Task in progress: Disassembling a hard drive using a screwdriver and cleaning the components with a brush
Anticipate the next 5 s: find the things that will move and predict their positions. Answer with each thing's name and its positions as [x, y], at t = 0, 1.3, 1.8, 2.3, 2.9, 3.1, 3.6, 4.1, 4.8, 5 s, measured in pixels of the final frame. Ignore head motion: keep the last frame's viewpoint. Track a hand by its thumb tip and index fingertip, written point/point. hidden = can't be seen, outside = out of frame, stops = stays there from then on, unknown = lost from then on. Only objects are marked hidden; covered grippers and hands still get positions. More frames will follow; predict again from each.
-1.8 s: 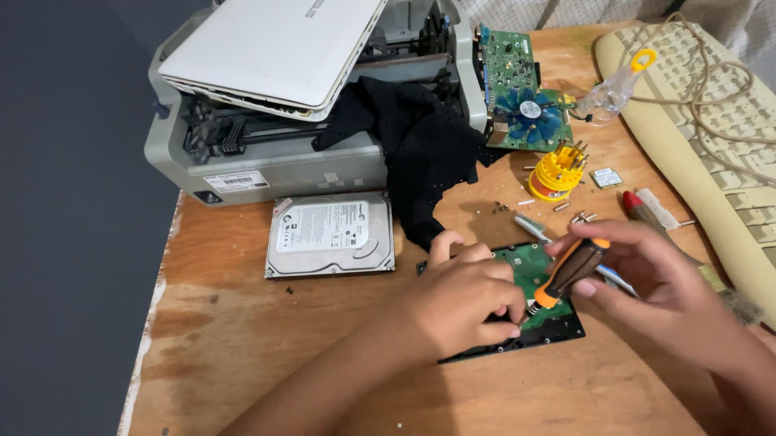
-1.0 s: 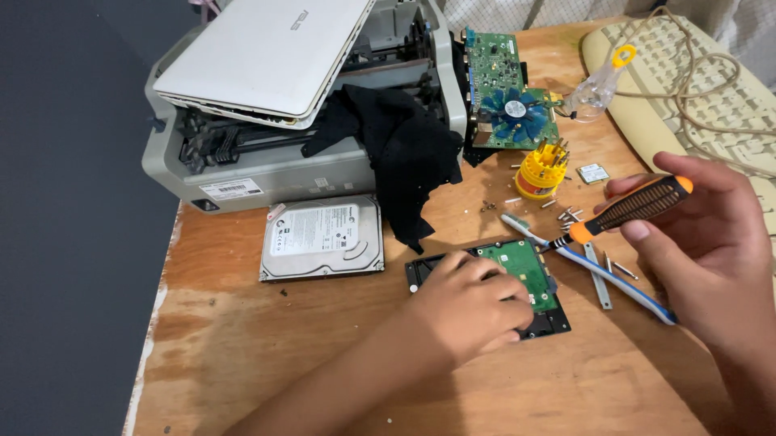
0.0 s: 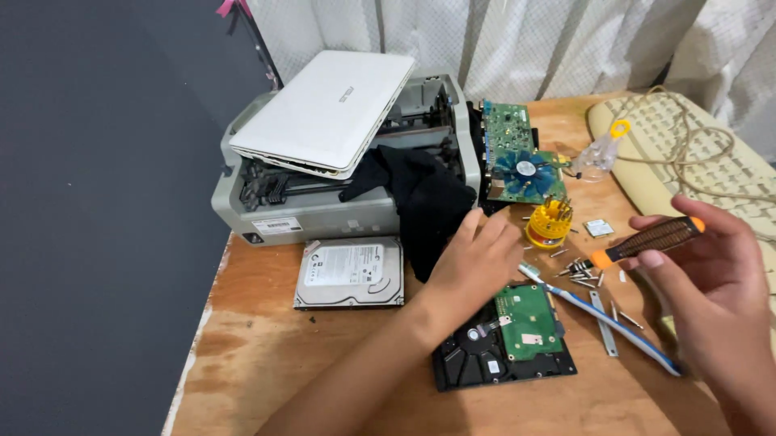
black and orange screwdriver: [634, 245] [631, 254] [661, 234] [633, 304] hidden hidden hidden hidden [574, 290] [574, 290]
green hard drive circuit board: [529, 321] [543, 323] [515, 277] [359, 359] [370, 357] [377, 360] [382, 362] [387, 365] [353, 336] [353, 336]
blue and white toothbrush: [597, 315] [597, 315] [597, 315] [597, 315] [568, 299] [574, 297] [564, 283] [564, 306] [562, 314] [562, 314]
paintbrush with red-tipped handle: [655, 303] [655, 303] [655, 303] [655, 303] [655, 303] [655, 303] [655, 303] [655, 303] [682, 307] [645, 245]
left hand: [508, 249]/[511, 248] [538, 365]/[551, 292] [485, 276]/[515, 252] [355, 321]/[369, 321] [363, 324]/[375, 318] [364, 333]/[365, 326] [361, 323]/[370, 323] [373, 331]/[380, 316] [461, 348]/[451, 295] [460, 346]/[451, 300]
right hand: [649, 256]/[678, 209] [638, 259]/[666, 210] [684, 229]/[724, 187] [623, 293]/[621, 254] [578, 317]/[584, 298] [574, 304]/[571, 289] [577, 292]/[560, 271] [562, 316]/[568, 304] [659, 280]/[659, 277] [662, 241]/[657, 237]

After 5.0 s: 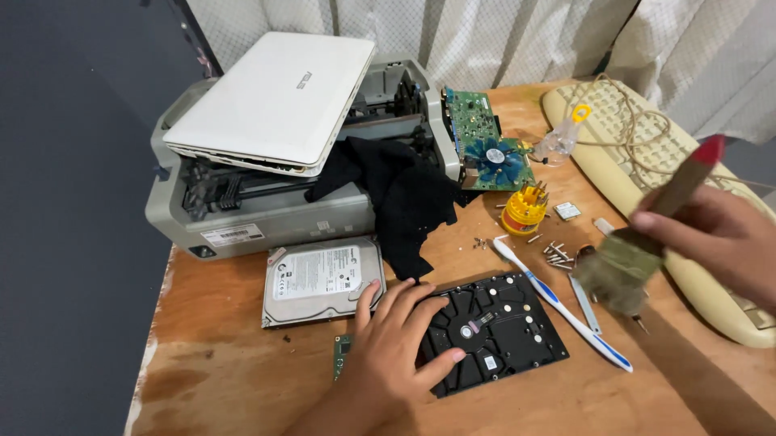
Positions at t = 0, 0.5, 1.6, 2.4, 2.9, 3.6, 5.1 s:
paintbrush with red-tipped handle: [649, 230] [591, 261] [562, 274] [527, 279] [513, 274] [502, 290] [478, 319]
left hand: [460, 351]/[443, 301] [464, 353]/[444, 302] [471, 402]/[445, 297] [474, 404]/[435, 285] [473, 409]/[428, 276] [475, 409]/[423, 280] [474, 410]/[413, 281]
right hand: [640, 223]/[635, 219] [569, 259]/[576, 258] [543, 278]/[543, 281] [505, 283]/[511, 283] [493, 264]/[508, 278] [484, 269]/[486, 287] [451, 307]/[470, 315]

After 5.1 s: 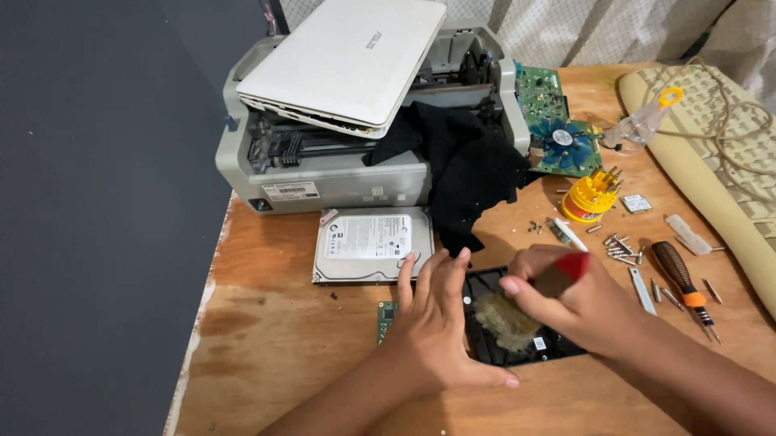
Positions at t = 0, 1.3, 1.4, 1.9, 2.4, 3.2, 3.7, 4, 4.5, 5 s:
paintbrush with red-tipped handle: [531, 299] [531, 344] [539, 298] [559, 335] [555, 277] [538, 268] [543, 247] [519, 258] [539, 272] [581, 261]
right hand: [505, 283]/[522, 294] [506, 341]/[532, 349] [512, 289]/[549, 307] [530, 328]/[550, 339] [536, 259]/[545, 277] [518, 257]/[529, 266] [523, 233]/[527, 240] [493, 255]/[499, 253] [514, 267]/[532, 277] [563, 248]/[571, 262]

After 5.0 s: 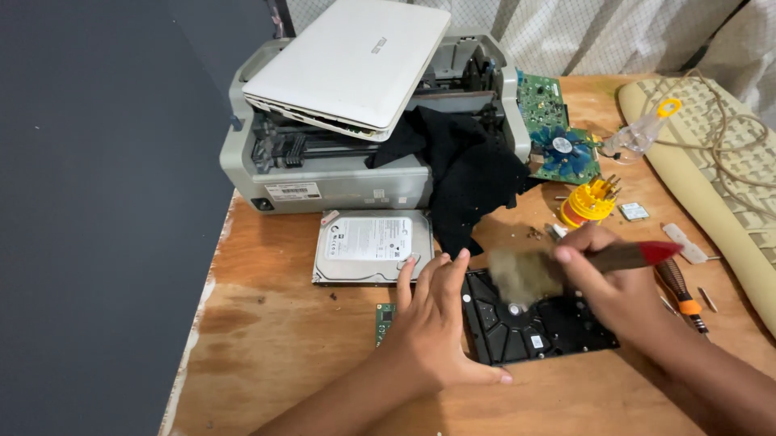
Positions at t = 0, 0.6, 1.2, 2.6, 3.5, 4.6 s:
paintbrush with red-tipped handle: [578, 265] [587, 291] [581, 274] [641, 291] [653, 284] [648, 269]
left hand: [508, 385]/[465, 255] [508, 386]/[469, 258] [508, 385]/[469, 259] [504, 384]/[474, 269] stops
right hand: [561, 252]/[569, 266] [557, 279]/[583, 299] [553, 264]/[575, 277] [621, 263]/[640, 298] [632, 262]/[635, 286] [622, 256]/[625, 267]

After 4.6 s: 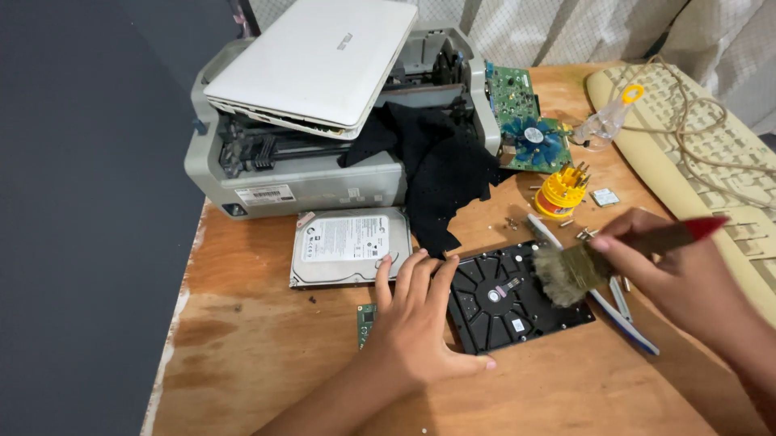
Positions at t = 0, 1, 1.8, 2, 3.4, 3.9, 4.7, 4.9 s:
paintbrush with red-tipped handle: [621, 253] [586, 321] [568, 267] [536, 295] [481, 268] [487, 265] [491, 252] [491, 272]
left hand: [490, 369]/[454, 261] [493, 367]/[454, 260] [496, 367]/[454, 258] [496, 369]/[455, 257] [494, 365]/[443, 250] [494, 366]/[445, 248] stops
right hand: [596, 242]/[599, 252] [560, 329]/[567, 323] [539, 261]/[546, 255] [516, 287]/[518, 294] [450, 255]/[487, 264] [461, 239]/[484, 258] [473, 230]/[490, 249] [469, 256]/[495, 270]

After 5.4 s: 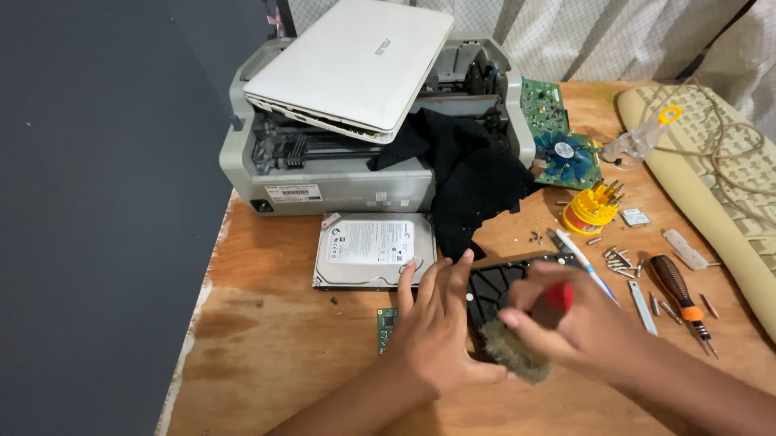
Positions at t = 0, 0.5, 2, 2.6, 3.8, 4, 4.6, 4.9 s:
paintbrush with red-tipped handle: [531, 329] [516, 306] [559, 290] [626, 292] [684, 285] [657, 305] [723, 310] [754, 312]
right hand: [502, 313]/[526, 329] [484, 286]/[506, 281] [541, 267]/[537, 283] [609, 272]/[610, 291] [665, 263]/[653, 268] [648, 278]/[636, 300] outside [708, 317]/[733, 292]

